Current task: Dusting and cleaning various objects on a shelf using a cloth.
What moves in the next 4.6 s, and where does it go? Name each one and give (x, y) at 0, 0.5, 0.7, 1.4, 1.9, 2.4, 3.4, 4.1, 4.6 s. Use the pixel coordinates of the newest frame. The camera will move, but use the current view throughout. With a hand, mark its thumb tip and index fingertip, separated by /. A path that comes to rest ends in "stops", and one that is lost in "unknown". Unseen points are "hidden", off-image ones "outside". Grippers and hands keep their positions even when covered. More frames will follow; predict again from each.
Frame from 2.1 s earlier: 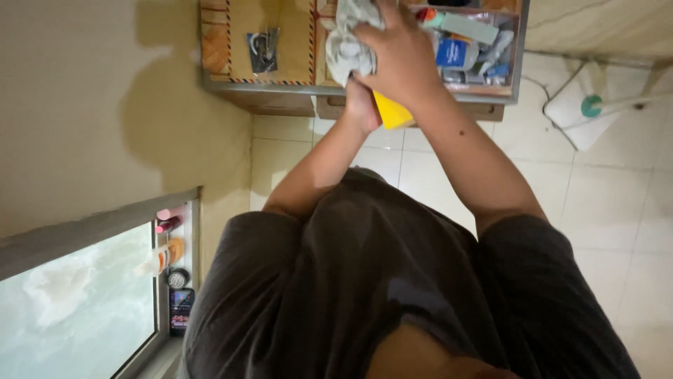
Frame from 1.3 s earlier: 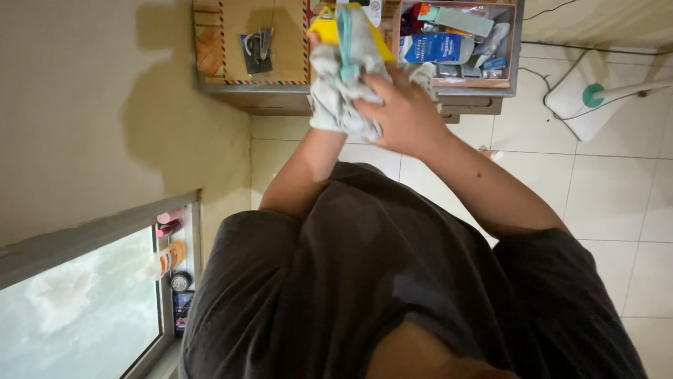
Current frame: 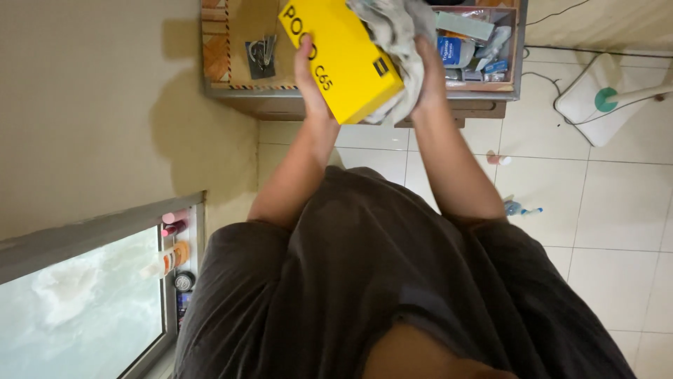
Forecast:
light grey cloth: (402, 47) (428, 91) (452, 41) (395, 110) (433, 30) (421, 63) (359, 45) (441, 59) (402, 64)
yellow POCO phone box: (340, 58) (318, 49) (354, 53) (326, 60) (379, 66) (368, 58) (352, 98) (370, 56) (357, 69)
left hand: (312, 41)/(337, 30) (280, 31)/(300, 16) (328, 35)/(345, 29) (300, 40)/(313, 33) (351, 45)/(375, 38) (344, 38)/(339, 26) (333, 38)/(372, 26) (357, 49)/(363, 36) (353, 66)/(356, 57)
right hand: (419, 40)/(403, 23) (478, 72)/(454, 46) (466, 48)/(486, 10) (411, 120)/(416, 93) (441, 42)/(409, 24) (429, 67)/(406, 51) (383, 65)/(404, 25) (448, 76)/(448, 52) (429, 57)/(410, 48)

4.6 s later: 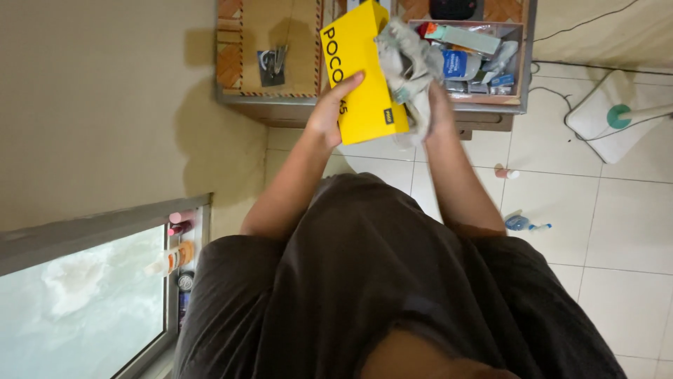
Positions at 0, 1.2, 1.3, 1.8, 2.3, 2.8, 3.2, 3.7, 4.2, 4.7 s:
light grey cloth: (408, 72) (446, 84) (470, 70) (374, 56) (406, 70) (409, 72) (368, 70) (424, 86) (386, 146) (394, 150)
yellow POCO phone box: (363, 76) (368, 77) (375, 88) (382, 120) (365, 82) (369, 88) (351, 113) (359, 65) (327, 97) (337, 72)
left hand: (359, 74)/(363, 64) (334, 59)/(356, 57) (350, 65)/(366, 63) (387, 115)/(374, 89) (344, 65)/(343, 53) (364, 72)/(384, 69) (325, 69)/(358, 55) (331, 48)/(367, 40) (326, 87)/(311, 76) (353, 79)/(316, 63)
right hand: (435, 65)/(416, 56) (465, 86)/(481, 62) (490, 65)/(499, 44) (390, 48)/(406, 13) (415, 76)/(401, 63) (423, 78)/(435, 50) (382, 89)/(403, 56) (426, 106)/(457, 89) (400, 137)/(397, 129) (409, 146)/(404, 140)

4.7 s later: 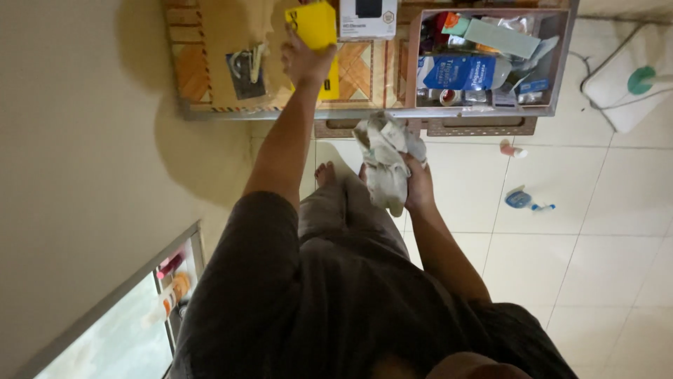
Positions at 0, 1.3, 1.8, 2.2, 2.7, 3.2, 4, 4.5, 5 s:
light grey cloth: (387, 158) (399, 162) (400, 160) (397, 156) (398, 157) (400, 159) (392, 157) (358, 216) (366, 293)
yellow POCO phone box: (313, 40) hidden hidden (479, 374) stops
slim cream nail clipper: (256, 64) (256, 64) (256, 64) (256, 64) (256, 64) (277, 126) (304, 206) (330, 288) (324, 351)
right hand: (405, 156)/(399, 144) (415, 157)/(414, 152) (416, 155)/(415, 149) (414, 153)/(413, 145) (413, 151)/(409, 143) (416, 154)/(414, 145) (412, 150)/(397, 147) (367, 203)/(351, 207) (369, 282)/(357, 287)

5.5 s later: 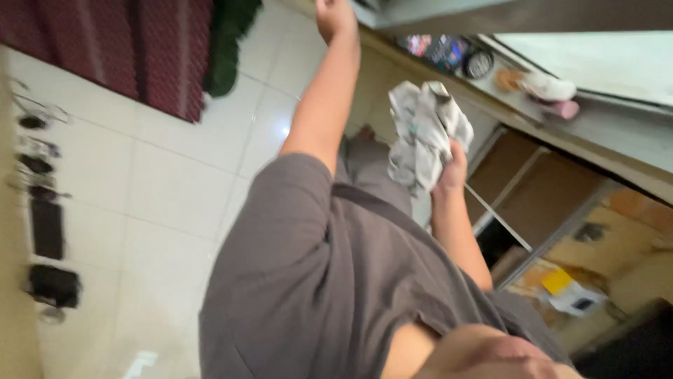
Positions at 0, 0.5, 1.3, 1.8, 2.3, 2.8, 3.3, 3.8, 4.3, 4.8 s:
light grey cloth: (426, 134) (452, 153) (428, 129) (499, 117) outside outside outside outside outside outside
slim cream nail clipper: (352, 22) outside outside outside hidden hidden hidden hidden hidden hidden
plastic packet with black card: (590, 233) (590, 233) (590, 233) (590, 233) outside outside outside outside outside outside
left hand: outside outside outside/(329, 6) (370, 38)/(376, 42) (633, 54)/(630, 71) outside outside outside outside outside
right hand: (449, 142)/(432, 129) (476, 157)/(460, 144) (453, 128)/(439, 114) (528, 126)/(514, 105) outside outside outside outside outside outside

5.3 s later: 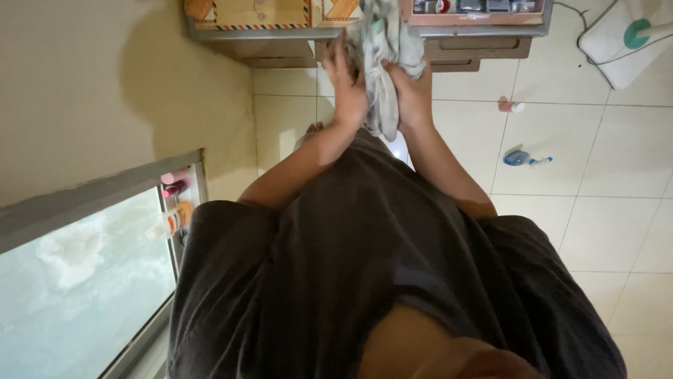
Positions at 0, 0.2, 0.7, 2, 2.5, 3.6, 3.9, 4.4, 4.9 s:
light grey cloth: (384, 55) (384, 58) (407, 38) (432, 93) (422, 100) (451, 73) (369, 43) (381, 30) (479, 62)
brown envelope with striped border: (263, 11) (263, 11) (263, 11) (263, 11) (292, 26) (269, 51) (307, 89) (344, 100) (374, 73)
left hand: (369, 58)/(352, 36) (356, 55)/(357, 36) (342, 46)/(374, 37) unknown
right hand: (386, 62)/(396, 42) (388, 60)/(414, 34) (408, 46)/(452, 8) (447, 95)/(433, 87) (439, 101)/(425, 96) (474, 73)/(460, 55) (371, 63)/(394, 23) (383, 42)/(407, 8) (390, 56)/(404, 16)

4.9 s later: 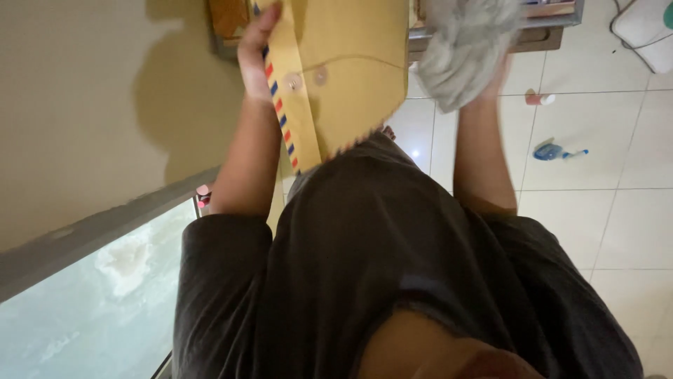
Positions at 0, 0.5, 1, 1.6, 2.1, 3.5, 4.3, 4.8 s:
light grey cloth: (466, 47) (321, 60) (345, 88) (374, 65) (432, 29) (322, 41) (376, 14) (416, 28)
brown envelope with striped border: (336, 68) (388, 32) (294, 11) (285, 69) (302, 58) (266, 46) (338, 76) (297, 57)
left hand: (274, 16)/(299, 6) outside (315, 24)/outside (360, 54)/(323, 14) (392, 124)/(386, 77) (272, 23)/(283, 5) (338, 77)/(336, 38) (269, 84)/(275, 65)
right hand: (370, 50)/(383, 8) (317, 105)/(332, 58) (336, 123)/(378, 49) (375, 76)/(376, 53) (434, 36)/(422, 24) (325, 63)/(333, 23) outside outside

